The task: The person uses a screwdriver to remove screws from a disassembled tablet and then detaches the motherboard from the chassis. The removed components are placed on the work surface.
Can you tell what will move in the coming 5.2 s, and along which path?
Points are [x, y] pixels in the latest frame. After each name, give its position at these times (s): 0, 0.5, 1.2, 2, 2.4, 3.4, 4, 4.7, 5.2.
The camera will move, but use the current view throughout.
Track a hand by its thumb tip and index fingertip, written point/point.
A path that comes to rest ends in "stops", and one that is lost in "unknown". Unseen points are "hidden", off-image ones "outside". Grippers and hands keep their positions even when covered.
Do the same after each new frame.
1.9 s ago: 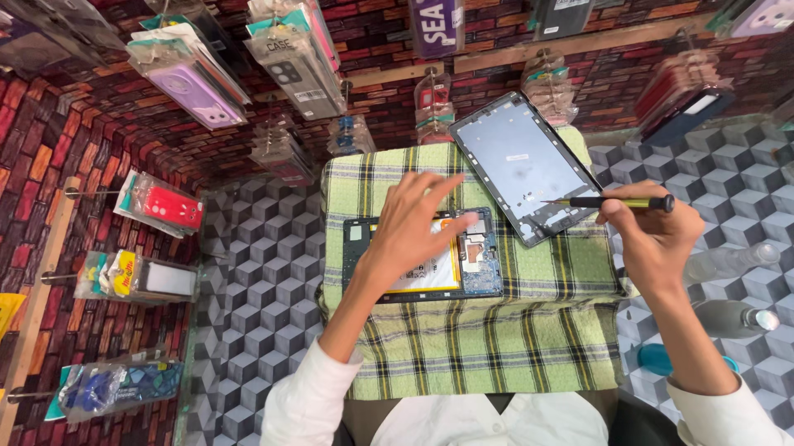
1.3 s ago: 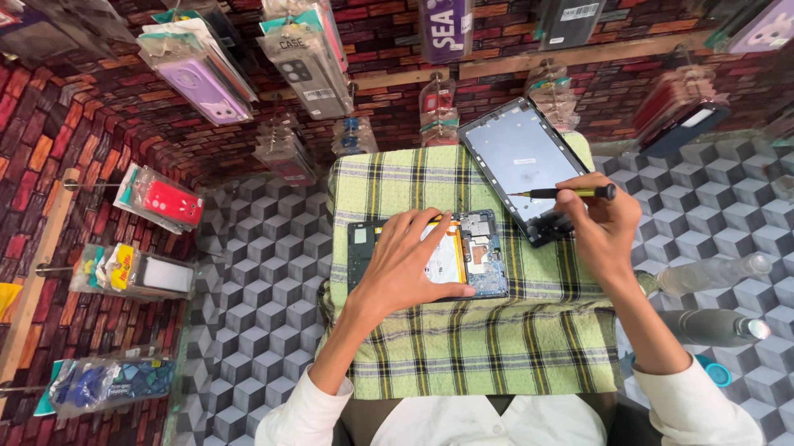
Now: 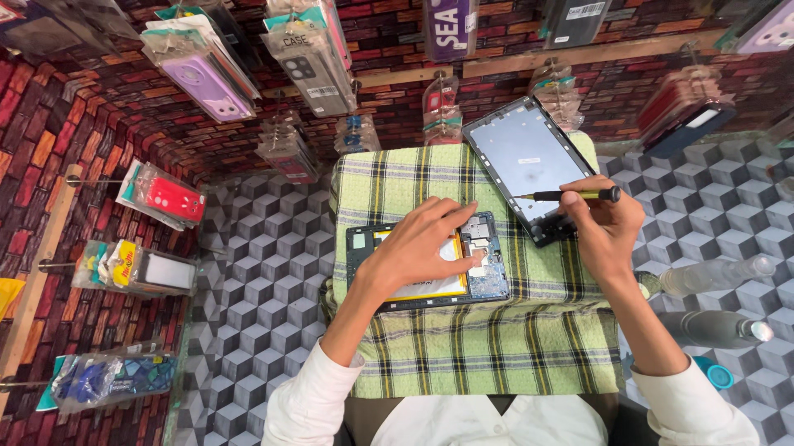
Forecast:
black and yellow screwdriver: [567, 195] [566, 196] [564, 202] [563, 205] [544, 202] [500, 187] [495, 188] [497, 187] [485, 186]
left hand: [478, 260]/[470, 204] [477, 262]/[470, 201] [479, 259]/[475, 196] [481, 278]/[472, 216] [478, 268]/[464, 211] [482, 277]/[461, 213] [482, 275]/[460, 214] [481, 275]/[461, 213] [478, 267]/[459, 224]
right hand: [568, 191]/[567, 189] [566, 195]/[565, 192] [562, 200]/[562, 195] [558, 205]/[557, 200] [538, 205]/[536, 198] [496, 194]/[519, 155] [490, 198]/[507, 164] [493, 197]/[514, 159] [474, 207]/[489, 158]

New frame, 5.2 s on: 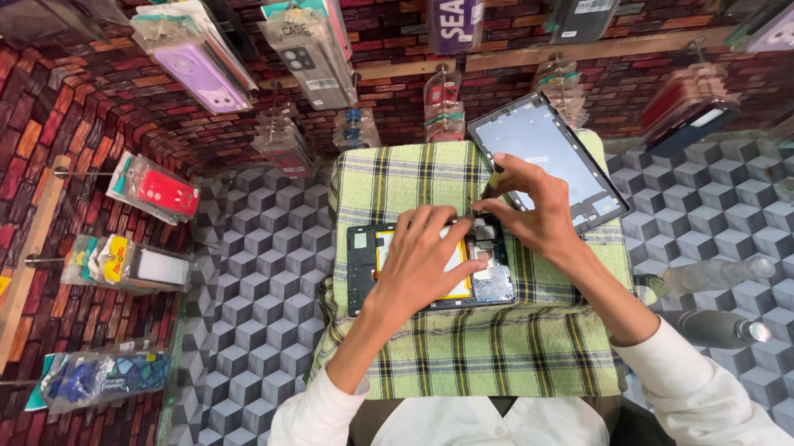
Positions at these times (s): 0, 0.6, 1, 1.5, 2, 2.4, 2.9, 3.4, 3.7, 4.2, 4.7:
black and yellow screwdriver: [493, 185] [490, 186] [488, 192] [489, 193] [492, 182] [495, 178] [502, 173] [505, 169] stops
opened tablet with exposed battery: [429, 264] [437, 265] [436, 265] [435, 265] [434, 260] [439, 254] [436, 253] stops
left hand: [483, 266]/[465, 222] [506, 319]/[478, 254] [496, 313]/[479, 252] [489, 332]/[477, 246] [436, 315]/[444, 216] [455, 315]/[455, 207] [403, 312]/[423, 207] [403, 306]/[423, 199] [412, 300]/[405, 204] [414, 301]/[398, 200] [414, 301]/[398, 200]
right hand: [480, 205]/[498, 156] [490, 206]/[491, 162] [489, 208]/[487, 170] [487, 209]/[488, 167] [489, 202]/[496, 156] [491, 194]/[499, 148] [493, 194]/[510, 146] [498, 191]/[514, 142] [495, 202]/[513, 141] [500, 188]/[515, 138] [498, 202]/[521, 146]

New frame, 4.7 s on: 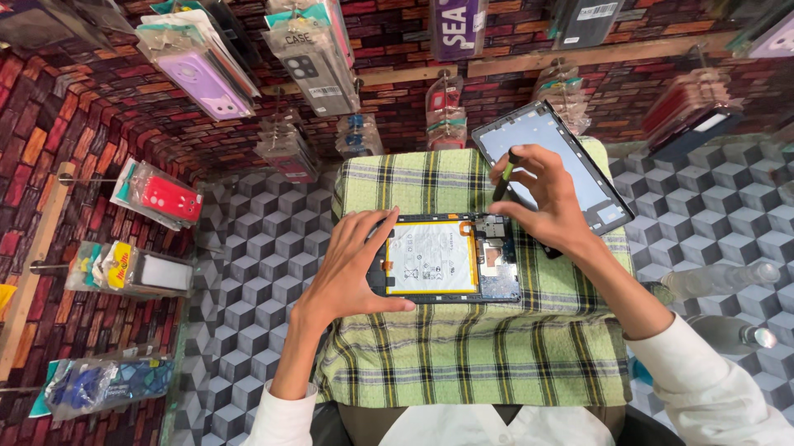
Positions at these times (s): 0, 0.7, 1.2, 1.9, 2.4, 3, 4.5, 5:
black and yellow screwdriver: [505, 177] [505, 174] [508, 178] [511, 172] [512, 170] [521, 164] [629, 163] [593, 162]
left hand: [412, 312]/[395, 210] [417, 310]/[390, 209] [415, 313]/[393, 211] [416, 313]/[396, 209] [417, 313]/[395, 209] [416, 312]/[395, 208] [551, 200]/[557, 194] [442, 276]/[433, 199]
right hand: [495, 211]/[516, 155] [497, 204]/[516, 151] [499, 206]/[519, 153] [503, 199]/[525, 152] [501, 193]/[524, 143] [513, 183]/[541, 133] [609, 175]/[683, 138] [572, 178]/[639, 129]

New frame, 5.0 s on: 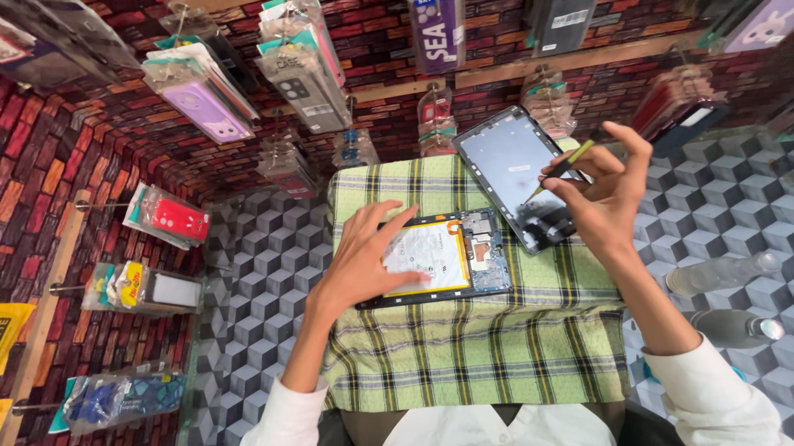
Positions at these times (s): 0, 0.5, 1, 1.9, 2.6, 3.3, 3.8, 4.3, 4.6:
black and yellow screwdriver: [564, 165] [510, 166] [522, 165] [525, 175] [508, 204] [482, 248] [471, 249] [519, 227] [501, 230]
left hand: [426, 282]/[413, 208] [416, 316]/[396, 215] [414, 318]/[395, 217] [415, 321]/[397, 220] [416, 321]/[399, 220] [411, 321]/[400, 222] stops
right hand: [546, 181]/[604, 132] [497, 188]/[530, 129] [508, 184]/[551, 128] [510, 192]/[553, 138] [510, 221]/[508, 192] [472, 263]/[494, 247] [463, 266]/[484, 263] [501, 251]/[514, 228] [496, 246]/[495, 223]

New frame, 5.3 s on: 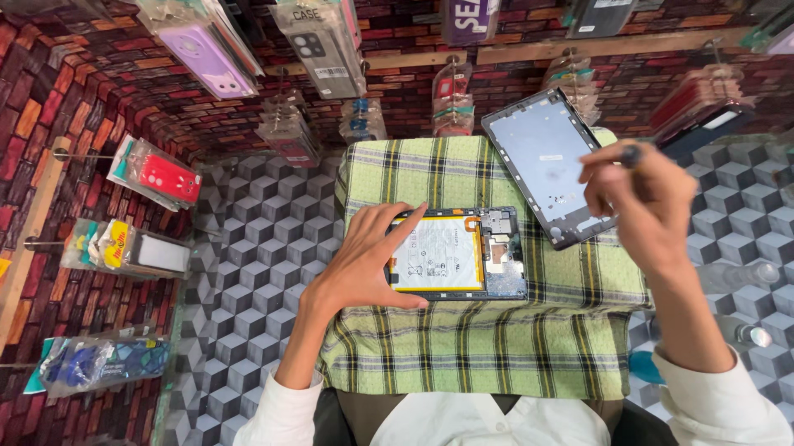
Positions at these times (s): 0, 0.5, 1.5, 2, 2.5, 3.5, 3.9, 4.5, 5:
black and yellow screwdriver: [617, 170] [602, 183] [557, 174] [537, 179] [538, 183] [520, 182] [527, 175] stops
right hand: [603, 167]/[589, 165] [622, 169]/[588, 161] [557, 174]/[585, 128] [533, 176]/[561, 151] [535, 178]/[566, 155] [513, 201]/[522, 156] [515, 196]/[530, 148] [519, 197]/[536, 147] [518, 201]/[537, 155]

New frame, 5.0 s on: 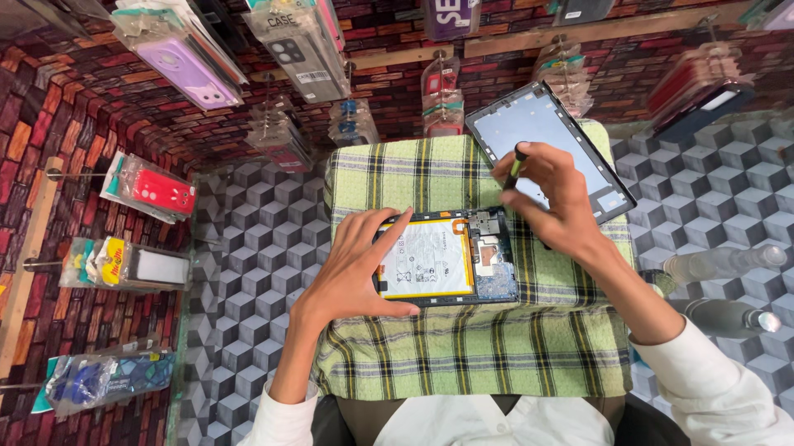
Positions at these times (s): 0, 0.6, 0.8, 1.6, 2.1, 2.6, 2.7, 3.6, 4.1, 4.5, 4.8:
black and yellow screwdriver: [514, 171] [542, 160] [568, 152] [583, 142] [565, 154] [561, 156] [561, 157] [531, 171] [499, 175] [484, 232] [477, 240]
right hand: [506, 197]/[521, 151] [529, 176]/[575, 129] [551, 162]/[615, 128] [561, 149]/[634, 115] [547, 161]/[606, 123] [543, 165]/[600, 124] [543, 166]/[600, 125] [517, 184]/[557, 136] [488, 188]/[511, 144] [482, 246]/[479, 216] [468, 254]/[488, 251]

